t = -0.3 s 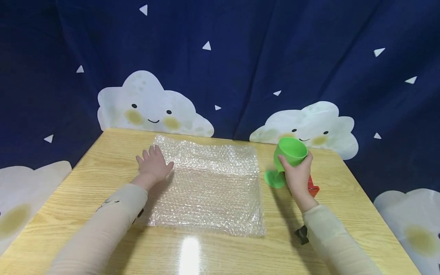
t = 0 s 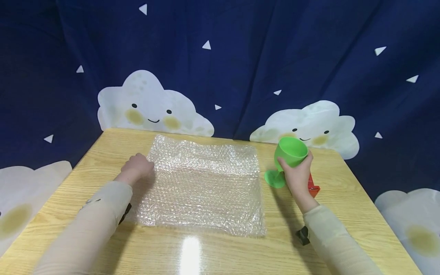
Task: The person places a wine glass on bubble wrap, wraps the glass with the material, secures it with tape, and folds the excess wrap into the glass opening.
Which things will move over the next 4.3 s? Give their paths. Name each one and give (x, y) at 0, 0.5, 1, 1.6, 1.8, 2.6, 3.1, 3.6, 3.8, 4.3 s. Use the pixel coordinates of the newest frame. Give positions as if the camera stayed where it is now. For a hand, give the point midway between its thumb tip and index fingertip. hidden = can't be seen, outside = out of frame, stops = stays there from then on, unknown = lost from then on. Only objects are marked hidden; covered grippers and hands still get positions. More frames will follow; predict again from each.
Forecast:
green plastic wine glass: (285, 160) (286, 159) (285, 143) (226, 159) (208, 165) (170, 178) (166, 182) (166, 183) (166, 184) (171, 186)
right hand: (294, 153) (294, 153) (295, 136) (238, 147) (219, 152) (178, 164) (173, 168) (175, 169) (175, 171) (182, 173)

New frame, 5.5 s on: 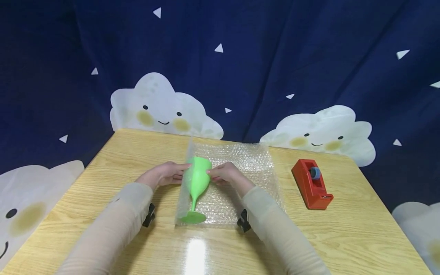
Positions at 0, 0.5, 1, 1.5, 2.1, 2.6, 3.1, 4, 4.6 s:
green plastic wine glass: (197, 184) (199, 185) (200, 185) (202, 186) (204, 186) (206, 186) (208, 186) (211, 186) (212, 186)
left hand: (192, 168) (196, 167) (198, 167) (201, 167) (202, 165) (205, 163) (208, 166) (212, 167) (212, 166)
right hand: (211, 173) (213, 174) (214, 174) (217, 167) (217, 172) (217, 174) (221, 173) (226, 171) (227, 168)

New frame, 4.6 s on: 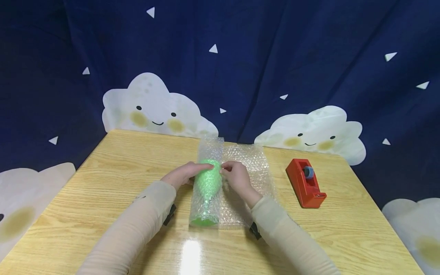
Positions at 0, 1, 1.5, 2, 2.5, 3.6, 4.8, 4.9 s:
green plastic wine glass: (208, 187) (209, 187) (211, 187) (213, 187) (215, 187) (218, 187) stops
left hand: (207, 167) (209, 166) (206, 164) (212, 167) (214, 168) (215, 168) stops

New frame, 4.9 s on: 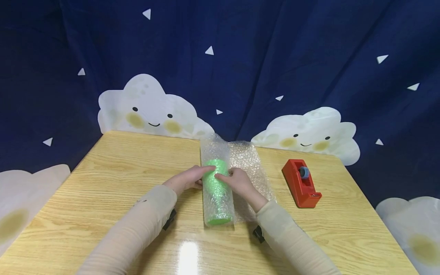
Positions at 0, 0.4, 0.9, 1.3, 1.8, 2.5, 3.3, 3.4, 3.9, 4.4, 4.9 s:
right hand: (223, 176) (226, 174) (229, 177) (228, 177) (228, 176) (229, 175) (232, 174) (232, 174) (232, 174) (230, 177) (233, 175)

